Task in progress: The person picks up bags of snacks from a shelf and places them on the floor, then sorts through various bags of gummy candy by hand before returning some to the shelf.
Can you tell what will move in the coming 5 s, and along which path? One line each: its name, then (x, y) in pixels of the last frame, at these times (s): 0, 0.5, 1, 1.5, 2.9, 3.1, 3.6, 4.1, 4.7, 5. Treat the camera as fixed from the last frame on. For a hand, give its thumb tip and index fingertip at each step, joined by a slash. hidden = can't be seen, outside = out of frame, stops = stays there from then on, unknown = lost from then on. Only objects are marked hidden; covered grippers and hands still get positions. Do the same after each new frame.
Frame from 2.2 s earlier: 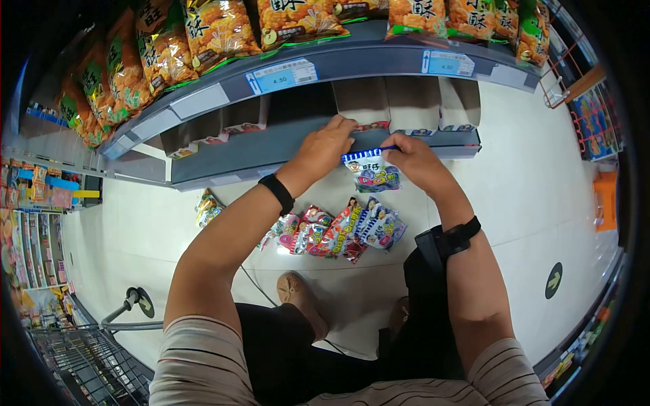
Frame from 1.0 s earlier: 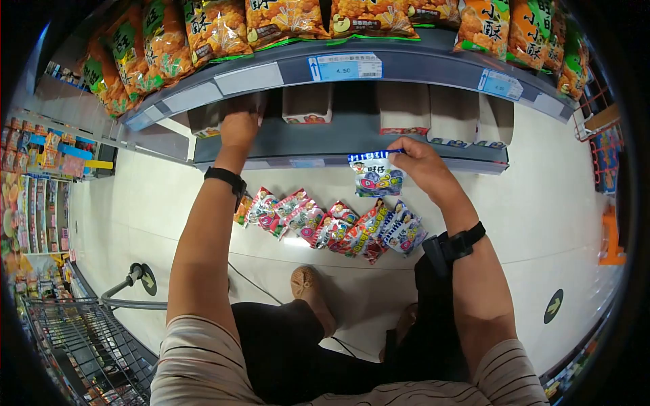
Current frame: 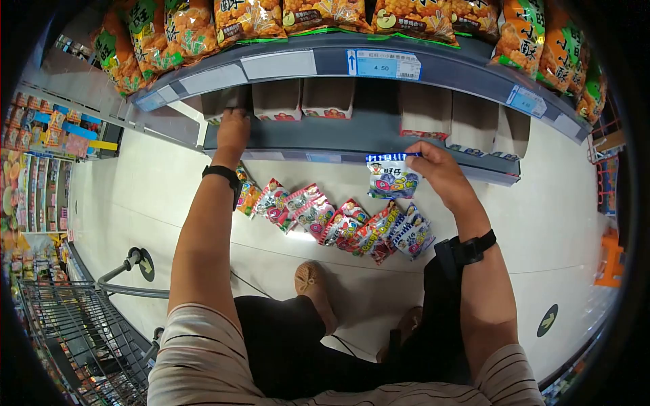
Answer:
blue and white gummy bag: (393, 176) (389, 178) (405, 182) (411, 183) (415, 183) (421, 182) (432, 183) (475, 192) (525, 183) (528, 188)
red-trimmed cardboard display box: (426, 112) (426, 112) (426, 112) (426, 112) (426, 112) (426, 110) (411, 105) stops
left hand: (247, 117)/(243, 111) (284, 109)/(278, 97) (320, 115)/(322, 109) (304, 121)/(321, 102) (399, 137)/(409, 117) (416, 142)/(418, 131) (420, 135)/(421, 123) (464, 152)/(467, 146) (489, 150)/(494, 141) (503, 161)/(505, 156)
right hand: (408, 160)/(404, 159) (405, 163)/(402, 162) (424, 168)/(420, 168) (430, 169)/(426, 169) (433, 171)/(430, 170) (439, 171)/(436, 170) (453, 173)/(448, 171) (497, 183)/(493, 182) (546, 180)/(541, 178) (548, 185)/(544, 183)

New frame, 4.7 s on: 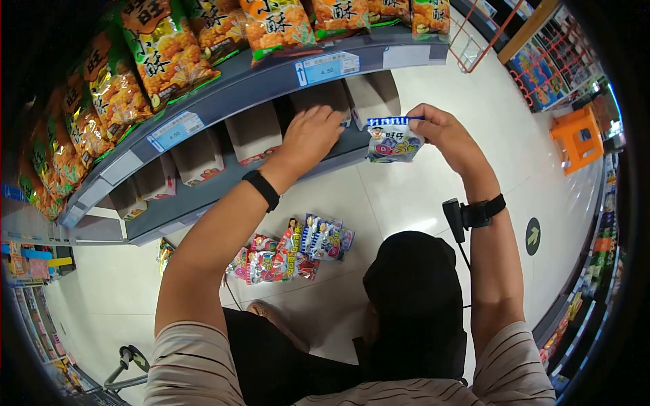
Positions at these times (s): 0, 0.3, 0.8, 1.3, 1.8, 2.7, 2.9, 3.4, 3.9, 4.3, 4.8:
blue and white gummy bag: (394, 140) (403, 142) (405, 155) (404, 139) (387, 116) (383, 118) (383, 111) stops
blue and white gummy bag: (325, 238) (325, 238) (325, 238) (325, 238) (325, 238) (325, 238) (325, 238) (322, 233) (334, 175) (339, 129) (343, 122)
left hand: (340, 131)/(340, 120) (368, 131)/(368, 125) (365, 121)/(363, 118) (380, 134)/(380, 124) (384, 120)/(379, 121) (345, 203)/(336, 199) (318, 234)/(309, 228) (330, 238)/(324, 235) (326, 147)/(327, 148) (333, 139)/(330, 141) (334, 132)/(327, 137)
right hand: (413, 124)/(407, 126) (423, 127)/(417, 128) (428, 142)/(422, 143) (428, 125)/(423, 124) (414, 94)/(410, 86) (409, 126)/(403, 125) (376, 152)/(372, 154) (348, 188)/(346, 187) (351, 173)/(345, 171) (360, 131)/(356, 129) (382, 138)/(376, 133)

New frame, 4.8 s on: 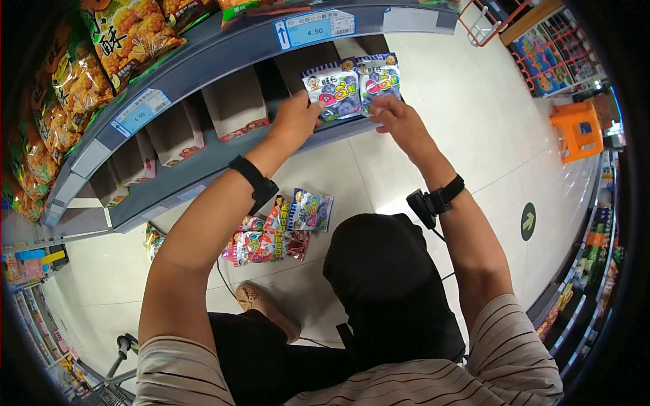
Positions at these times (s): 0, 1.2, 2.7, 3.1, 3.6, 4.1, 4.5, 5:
blue and white gummy bag: (311, 211) (306, 214) (272, 115) (278, 113) (281, 109) (279, 111) (280, 113) (262, 111)
left hand: (324, 103)/(316, 109) (297, 212)/(288, 204) (267, 123)/(267, 123) (275, 124)/(269, 126) (275, 127)/(266, 124) (274, 137)/(266, 123) (274, 142)/(264, 123) (267, 192)/(262, 189)
right hand: (378, 111)/(371, 105) (276, 128)/(274, 130) (337, 86)/(332, 85) (340, 83)/(337, 80) (339, 91)/(335, 88) (325, 103)/(323, 104) (326, 107)/(324, 108) (286, 116)/(282, 120)

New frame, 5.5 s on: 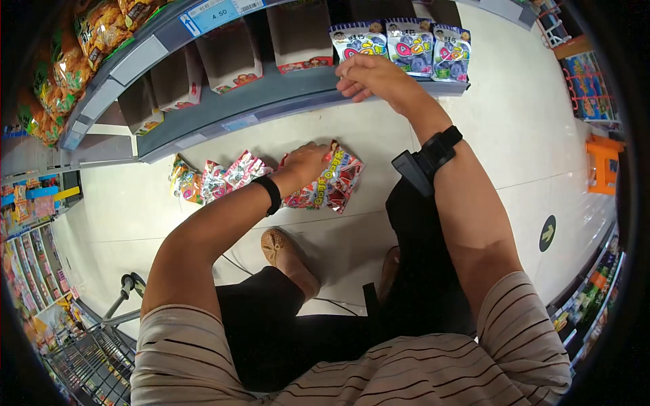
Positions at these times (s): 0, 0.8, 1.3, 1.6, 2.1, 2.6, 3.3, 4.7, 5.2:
red cola gummy bag: (330, 178) (325, 73) (309, 63) (308, 65) (300, 30) stops
red cola gummy bag: hidden (327, 190) (327, 190) (327, 190) (327, 190) (326, 191) (319, 156) (296, 66) (299, 63)
left hand: (330, 163)/(324, 158) (313, 77)/(313, 73) (301, 64)/(299, 65) (293, 65)/(287, 70) (284, 72)/(275, 83) (316, 178)/(307, 169) (309, 136)/(311, 134) (296, 77)/(295, 74) (300, 72)/(294, 62)
right hand: (345, 72)/(338, 77) (332, 57)/(329, 57) (355, 39)/(346, 41) (352, 46)/(345, 50) (332, 52)/(324, 59) (317, 67)/(311, 73) (312, 83)/(313, 93) (341, 73)/(335, 78) (337, 74)/(330, 79)

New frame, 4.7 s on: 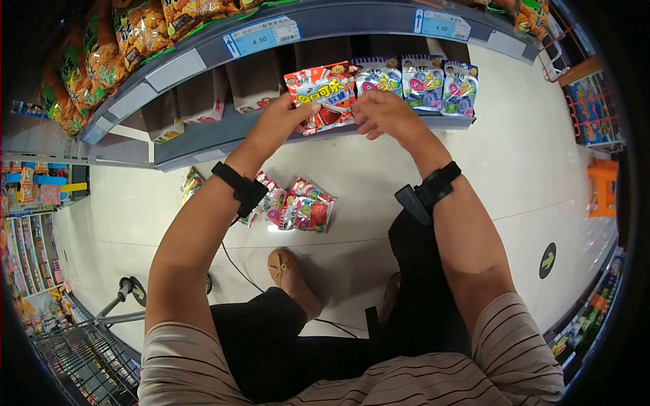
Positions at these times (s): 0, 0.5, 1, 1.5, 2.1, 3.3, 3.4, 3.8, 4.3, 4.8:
blue and white gummy bag: (459, 89) (459, 89) (459, 89) (459, 89) (459, 89) (459, 89) (459, 89) (459, 89) (462, 91) (468, 99)
blue and white gummy bag: (422, 82) (422, 82) (422, 82) (422, 82) (422, 82) (422, 82) (422, 82) (427, 84) (432, 87) (457, 80)
red cola gummy bag: (322, 97) (325, 94) (325, 95) (327, 92) (330, 92) (420, 79) stops
left hand: (319, 106)/(317, 102) (322, 101)/(316, 91) (321, 96)/(311, 94) (327, 103)/(303, 104) (316, 81)/(299, 88) (349, 99)/(347, 104) (377, 79)/(374, 76) (426, 65)/(413, 37) (432, 68)/(425, 57) (461, 65)/(454, 59)
right hand: (359, 105)/(353, 109) (355, 106)/(348, 110) (354, 105)/(349, 107) (357, 105)/(351, 110) (356, 102)/(347, 105) (372, 85)/(363, 92) (411, 65)/(400, 69) (487, 86)/(486, 81) (479, 87)/(474, 85) (489, 97)/(483, 93)

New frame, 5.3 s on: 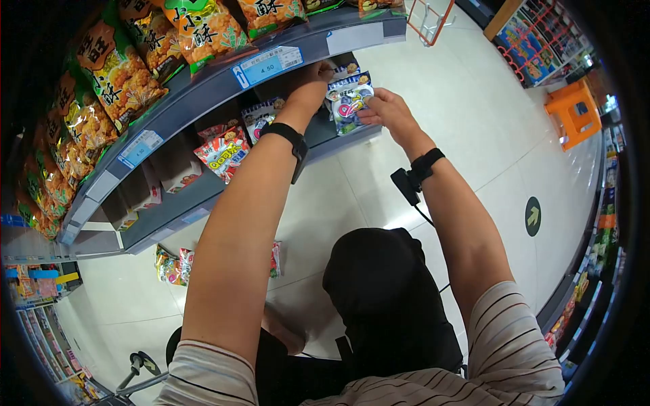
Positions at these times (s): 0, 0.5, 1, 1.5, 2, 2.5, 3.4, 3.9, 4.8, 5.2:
blue and white gummy bag: (351, 104) (351, 103) (348, 104) (342, 78) stops
blue and white gummy bag: (261, 119) (276, 136) (283, 130) (310, 118) (352, 107) (355, 101) (351, 101) (352, 104) (346, 105) (346, 105)
red cola gummy bag: (224, 153) (224, 153) (224, 153) (224, 153) (224, 153) (224, 153) (224, 153) (224, 153) (200, 168) (200, 170)
left hand: (334, 71)/(330, 69) (271, 103)/(268, 87) (280, 109)/(278, 103) (308, 95)/(305, 91) (308, 88)/(308, 93) (349, 123)/(331, 119) (341, 117)/(330, 116) (344, 113)/(330, 114) (219, 153)/(192, 126) (222, 149)/(201, 125)
right hand: (367, 98)/(361, 96) (374, 102)/(373, 97) (365, 105)/(359, 103) (363, 114)/(358, 111) (373, 104)/(368, 106) (375, 99)/(371, 100) (371, 101)/(366, 103) (371, 105)/(372, 108) (260, 136)/(268, 122) (232, 150)/(246, 132)

